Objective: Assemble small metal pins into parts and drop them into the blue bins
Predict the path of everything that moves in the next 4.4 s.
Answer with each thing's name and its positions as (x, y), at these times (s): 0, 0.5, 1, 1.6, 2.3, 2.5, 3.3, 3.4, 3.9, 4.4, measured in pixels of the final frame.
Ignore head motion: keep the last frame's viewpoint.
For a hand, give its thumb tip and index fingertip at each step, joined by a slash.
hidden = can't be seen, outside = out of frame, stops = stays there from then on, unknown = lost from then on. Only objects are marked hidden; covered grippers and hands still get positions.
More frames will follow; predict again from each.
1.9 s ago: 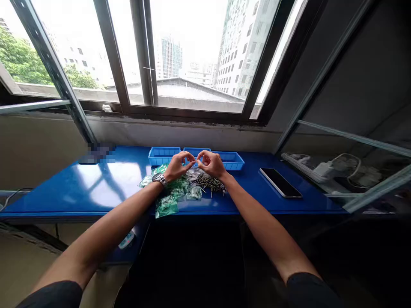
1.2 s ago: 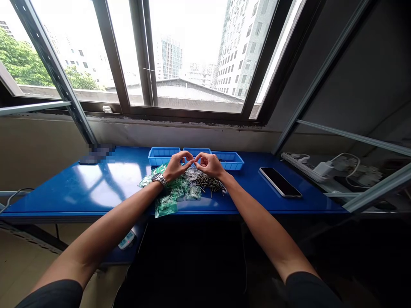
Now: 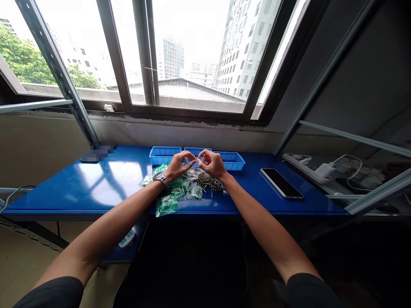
small metal pin: (197, 159) (196, 158) (197, 159) (225, 151) (211, 156) (207, 159) hidden hidden hidden hidden
left hand: (198, 160)/(196, 161) (197, 159)/(195, 160) (198, 161)/(196, 162) (197, 162)/(197, 165) (196, 162)/(196, 166) (196, 162)/(197, 165) (193, 156)/(194, 159) (190, 154)/(193, 155) (182, 156)/(188, 162) (177, 152)/(183, 138)
right hand: (198, 161)/(199, 160) (197, 161)/(198, 160) (198, 161)/(199, 160) (224, 150)/(225, 151) (210, 156)/(212, 159) (205, 158)/(208, 162) (222, 145)/(215, 148) (219, 148)/(214, 145) (228, 148)/(222, 153) (228, 178)/(227, 179)

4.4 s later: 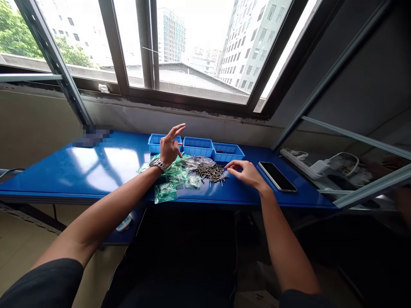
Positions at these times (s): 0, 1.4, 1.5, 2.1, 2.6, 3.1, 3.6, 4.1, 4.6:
left hand: (177, 141)/(184, 126) (192, 145)/(192, 145) (193, 145)/(192, 146) (196, 149)/(193, 149) (194, 146)/(193, 147) (195, 149)/(194, 149) (194, 145)/(193, 147) (196, 149)/(194, 149) (196, 145)/(194, 147)
right hand: (228, 169)/(226, 170) (195, 145)/(195, 145) (196, 147)/(196, 147) stops

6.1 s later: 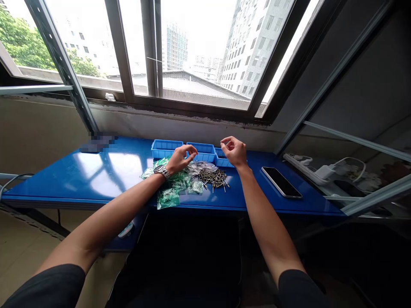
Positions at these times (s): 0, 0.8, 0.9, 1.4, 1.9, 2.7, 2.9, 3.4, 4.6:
small metal pin: hidden (227, 184) (229, 184) (203, 160) (199, 156) stops
right hand: (221, 144)/(221, 144) (228, 184)/(230, 186) (229, 184)/(231, 186) (204, 161)/(205, 160) (199, 158)/(200, 157) (197, 159)/(198, 158) (199, 157)/(200, 157) (199, 155)/(200, 155) (197, 159)/(199, 158)

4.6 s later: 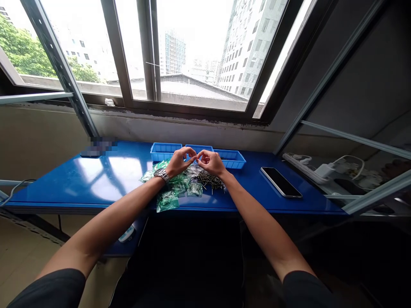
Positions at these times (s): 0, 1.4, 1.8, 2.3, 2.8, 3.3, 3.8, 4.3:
small metal pin: (196, 157) (199, 157) (198, 156) (221, 151) hidden hidden hidden hidden
small metal pin: hidden hidden hidden hidden hidden (224, 185) (225, 183) (217, 170)
right hand: (196, 161)/(198, 160) (199, 158)/(200, 157) (199, 159)/(200, 160) (220, 151)/(221, 152) (214, 160)/(216, 164) (225, 186)/(227, 187) (227, 184)/(228, 187) (218, 171)/(219, 173)

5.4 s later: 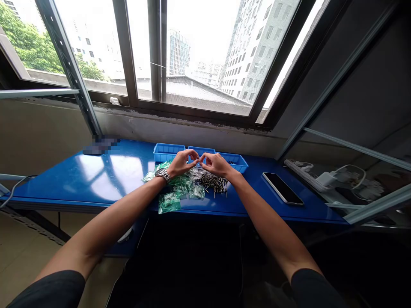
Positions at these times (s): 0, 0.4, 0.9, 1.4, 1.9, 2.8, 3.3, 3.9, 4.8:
small metal pin: (200, 161) (198, 155) (199, 159) (200, 160) (200, 159) (200, 158) (201, 159) (200, 159) (210, 159)
right hand: (201, 165)/(201, 164) (198, 156)/(200, 156) (199, 162)/(200, 163) (200, 160)/(201, 160) (197, 165)/(200, 163) (200, 161)/(202, 161) (201, 160)/(202, 160) (198, 163)/(200, 163) (209, 161)/(210, 161)

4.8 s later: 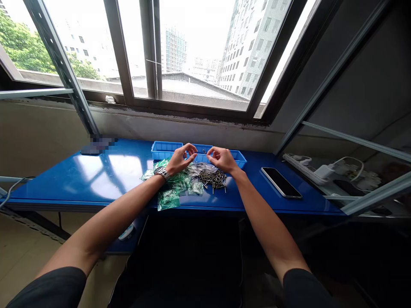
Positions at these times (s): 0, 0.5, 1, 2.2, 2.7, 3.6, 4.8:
small metal pin: hidden hidden (229, 180) (199, 160) (199, 159) (200, 159) (201, 157)
left hand: (198, 154)/(197, 153) (197, 156)/(197, 155) (196, 157)/(198, 157) stops
right hand: (207, 157)/(208, 157) (227, 167)/(230, 170) (231, 181)/(231, 182) (200, 164)/(201, 161) (199, 160)/(200, 160) stops

